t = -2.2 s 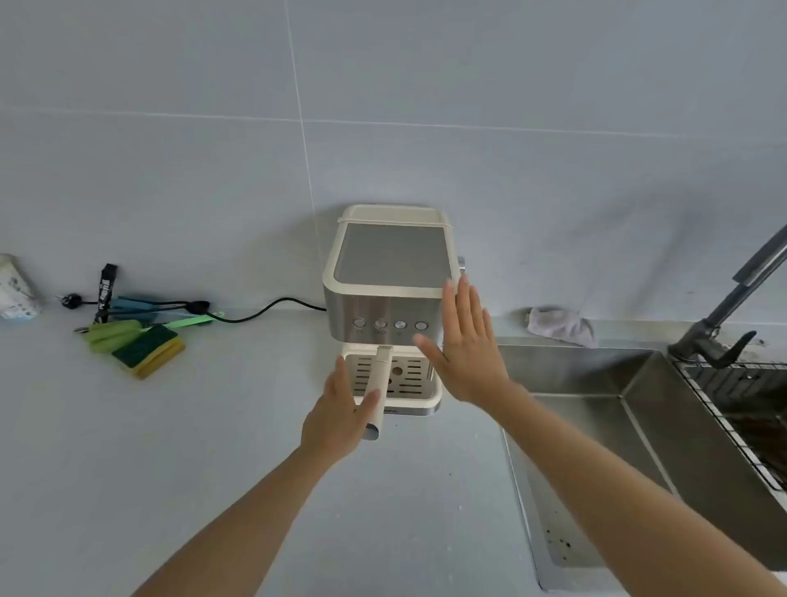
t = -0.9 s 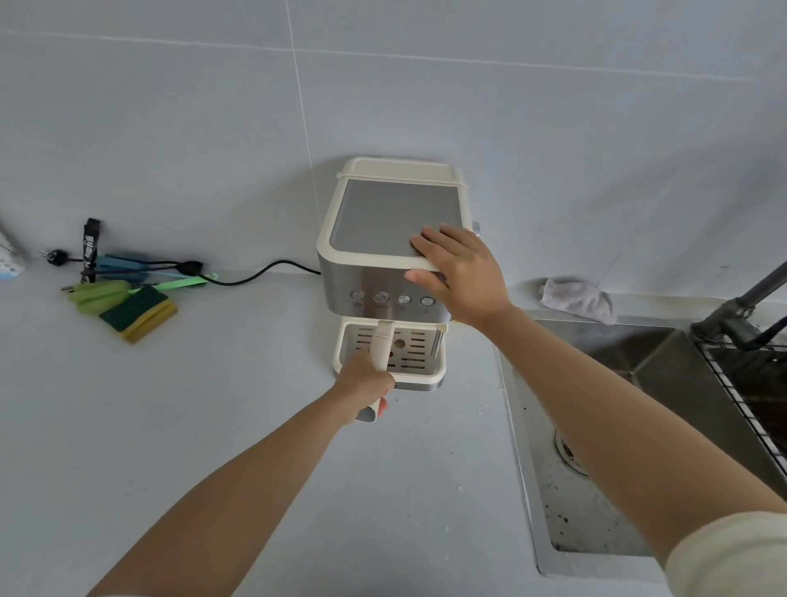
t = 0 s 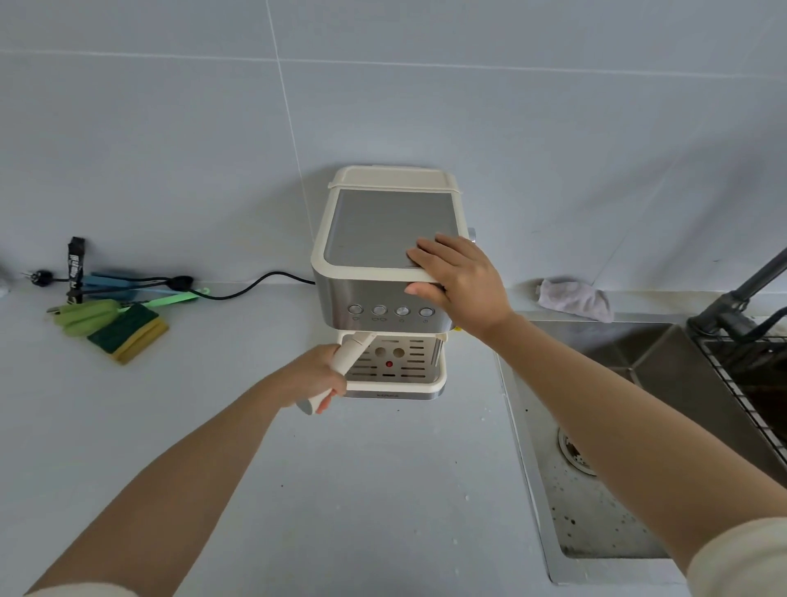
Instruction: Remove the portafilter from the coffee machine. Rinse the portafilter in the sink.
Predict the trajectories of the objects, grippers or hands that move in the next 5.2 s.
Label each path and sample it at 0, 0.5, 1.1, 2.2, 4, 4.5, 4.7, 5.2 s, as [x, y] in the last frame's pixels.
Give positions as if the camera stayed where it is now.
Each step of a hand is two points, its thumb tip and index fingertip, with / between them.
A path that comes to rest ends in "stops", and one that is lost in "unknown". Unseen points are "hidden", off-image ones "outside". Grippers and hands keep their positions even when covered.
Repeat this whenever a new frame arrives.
portafilter with cream handle: [352, 348] [332, 339] [333, 364] [446, 423] [648, 362] [653, 362] [656, 363] [662, 363]
dark gray faucet lever: [760, 329] [760, 329] [760, 329] [760, 329] hidden hidden hidden [779, 322]
left hand: [340, 391]/[347, 372] [314, 372]/[331, 345] [299, 406]/[309, 394] [418, 476]/[423, 462] [642, 408]/[637, 394] [648, 408]/[645, 390] [650, 408]/[649, 389] [653, 407]/[655, 388]
right hand: [408, 272]/[419, 252] [405, 278]/[418, 252] [404, 284]/[417, 256] [515, 335]/[545, 296] unknown

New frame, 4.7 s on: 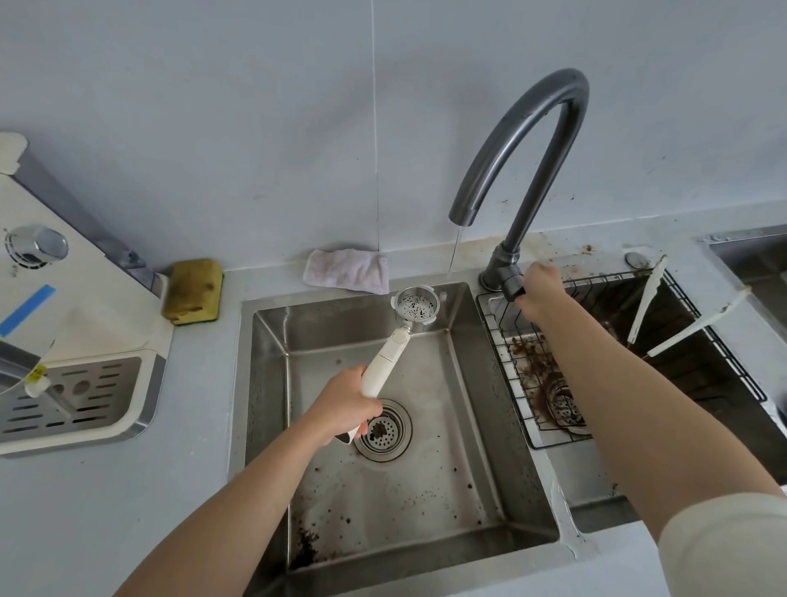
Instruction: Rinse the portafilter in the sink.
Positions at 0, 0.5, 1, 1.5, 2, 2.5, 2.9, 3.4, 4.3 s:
portafilter with cream handle: [390, 351] [396, 351] [419, 354] [422, 339] [416, 325] [403, 333] [394, 333] [403, 330] [417, 344]
left hand: [373, 410]/[378, 385] [376, 409]/[383, 384] [399, 416]/[403, 393] [405, 395]/[411, 351] [400, 379]/[398, 345] [386, 374]/[376, 355] [368, 373]/[366, 352] [388, 366]/[376, 347] [429, 399]/[421, 373]

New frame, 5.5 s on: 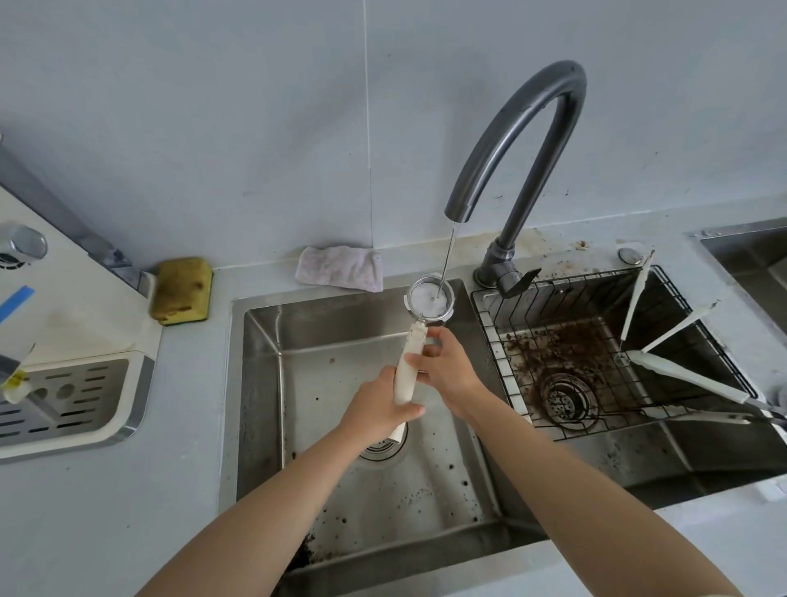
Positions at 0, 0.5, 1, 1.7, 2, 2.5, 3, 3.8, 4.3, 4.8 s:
portafilter with cream handle: [413, 347] [401, 349] [407, 351] [433, 299] [433, 294] [442, 276] [430, 289] [414, 342] stops
left hand: [427, 404]/[406, 375] [402, 394]/[395, 385] [422, 366]/[409, 352] [441, 311]/[442, 307] [431, 348]/[426, 320] [442, 337]/[443, 318] [442, 343]/[449, 317] [422, 394]/[408, 378] [409, 383]/[423, 376] [415, 412]/[421, 396]
right hand: [406, 356]/[415, 332] [400, 354]/[392, 343] [392, 336]/[385, 340] [431, 287]/[420, 290] [426, 293]/[415, 291] [429, 286]/[433, 261] [413, 309]/[419, 278] [388, 354]/[410, 332] [398, 340]/[412, 331] [394, 344]/[415, 340]

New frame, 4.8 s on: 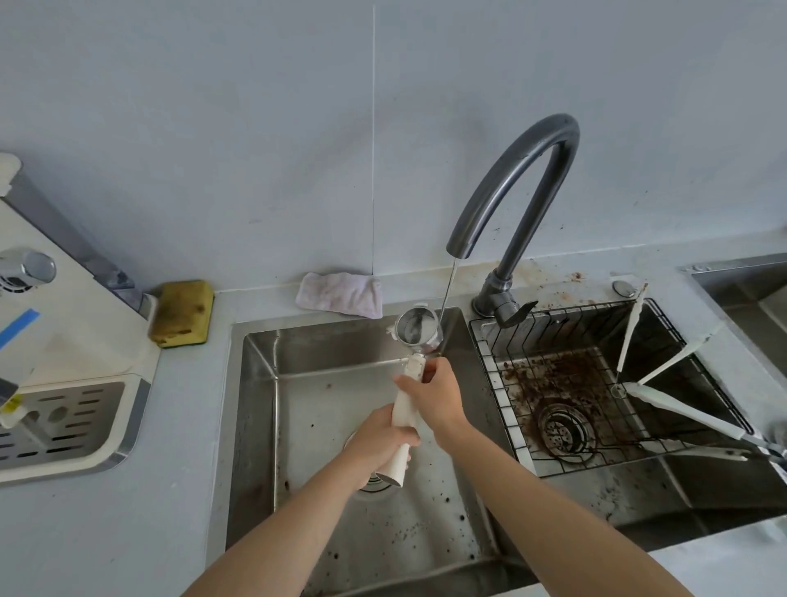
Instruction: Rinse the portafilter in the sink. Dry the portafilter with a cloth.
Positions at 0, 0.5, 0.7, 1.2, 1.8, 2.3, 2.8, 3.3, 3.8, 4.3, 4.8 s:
portafilter with cream handle: [411, 377] [409, 377] [410, 373] [413, 372] [410, 373] [364, 376] [310, 367] [309, 359] [319, 372] [286, 370] [279, 372]
pale lilac cloth: [339, 294] [339, 294] [339, 294] [339, 294] [339, 294] [339, 294] [339, 294] [339, 294] [339, 294] [339, 294] [319, 294]
dark gray faucet lever: [520, 314] [520, 314] [520, 314] [511, 312] [504, 305] [519, 307] stops
left hand: [413, 443]/[419, 426] [404, 430]/[402, 423] [401, 429]/[400, 421] [403, 425]/[402, 416] [400, 427]/[398, 420] [352, 431]/[348, 415] [274, 410]/[265, 379] [251, 419]/[249, 393] [285, 410]/[279, 385] [284, 420]/[277, 412] [278, 426]/[273, 409]
right hand: [393, 373]/[414, 369] [427, 355]/[443, 348] [498, 310]/[510, 312] [520, 274]/[498, 286] [493, 273]/[494, 281] [436, 299]/[431, 300] [360, 337]/[364, 333] [368, 353]/[367, 332] [359, 338]/[362, 341] [340, 289]/[337, 265] [332, 303]/[320, 279]

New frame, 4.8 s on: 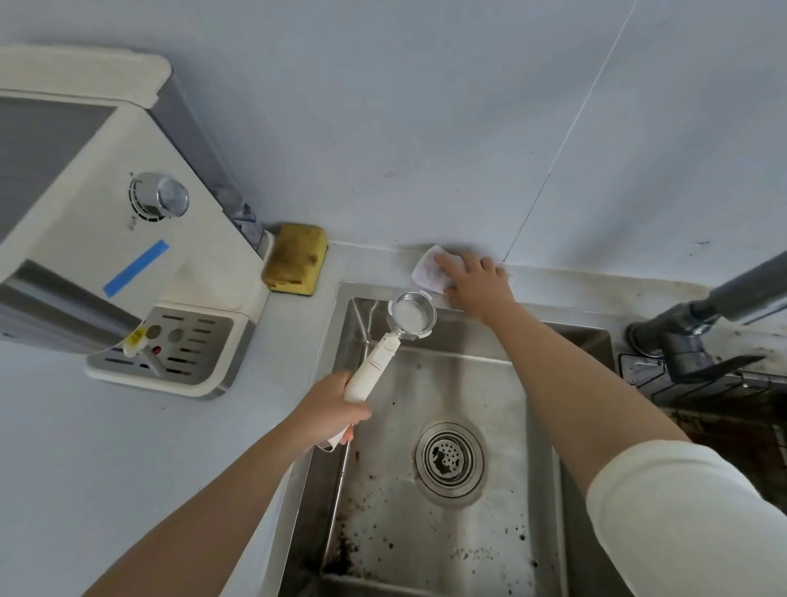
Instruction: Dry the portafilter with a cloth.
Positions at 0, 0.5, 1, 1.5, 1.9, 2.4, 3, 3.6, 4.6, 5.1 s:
portafilter with cream handle: [380, 353] [385, 348] [412, 381] [409, 392] [402, 378] [399, 387] [381, 369] [395, 373] [388, 376] [387, 377]
pale lilac cloth: [438, 271] [473, 298] [436, 334] [456, 342] [491, 364] [453, 377] [479, 347] [440, 325] [470, 378] [456, 372]
left hand: [368, 411]/[367, 392] [381, 409]/[380, 399] [422, 432]/[419, 427] [404, 479]/[403, 459] [365, 430]/[375, 392] [357, 423]/[368, 386] [367, 424]/[363, 401] [380, 429]/[374, 400] [375, 432]/[366, 411] [377, 435]/[371, 413]
right hand: [450, 285]/[442, 252] [472, 275]/[471, 259] [437, 309]/[458, 284] [459, 292]/[437, 306] [462, 303]/[447, 330] [423, 368]/[421, 370] [480, 294]/[460, 311] [444, 322]/[431, 314] [443, 342]/[443, 354] [422, 316]/[425, 338]

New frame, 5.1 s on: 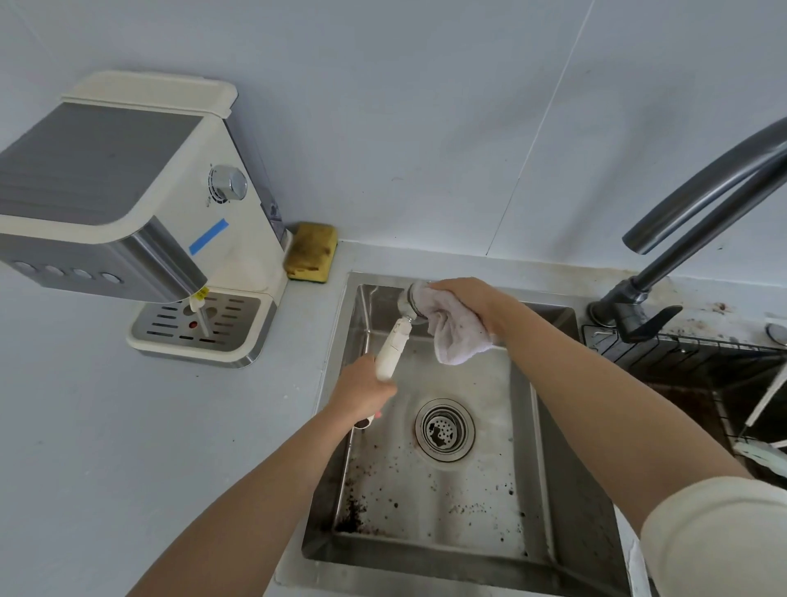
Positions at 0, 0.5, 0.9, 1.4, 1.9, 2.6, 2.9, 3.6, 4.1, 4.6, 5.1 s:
portafilter with cream handle: [396, 340] [396, 314] [409, 311] [417, 314] [429, 302] [424, 309] [426, 301] [426, 286] [409, 308] [377, 302] [376, 340]
pale lilac cloth: [454, 325] [411, 320] [398, 312] [413, 314] [415, 298] [410, 324] [409, 318] [409, 330] [408, 370] [447, 384] [453, 306]
left hand: [389, 386]/[383, 371] [406, 362]/[406, 355] [416, 359]/[422, 353] [422, 362]/[425, 357] [430, 331]/[410, 329] [379, 310]/[383, 322] [380, 307]/[399, 318] [395, 295]/[422, 310] [426, 304]/[427, 325] [395, 301]/[390, 309] [394, 347]/[391, 352]
right hand: [425, 286]/[429, 301] [410, 298]/[401, 281] [398, 290]/[394, 291] [396, 289]/[399, 297] [413, 276]/[407, 283] [390, 315]/[393, 313] [390, 306]/[398, 308] [389, 317]/[391, 314] [384, 359]/[404, 332] [457, 350]/[432, 353] [449, 305]/[448, 288]

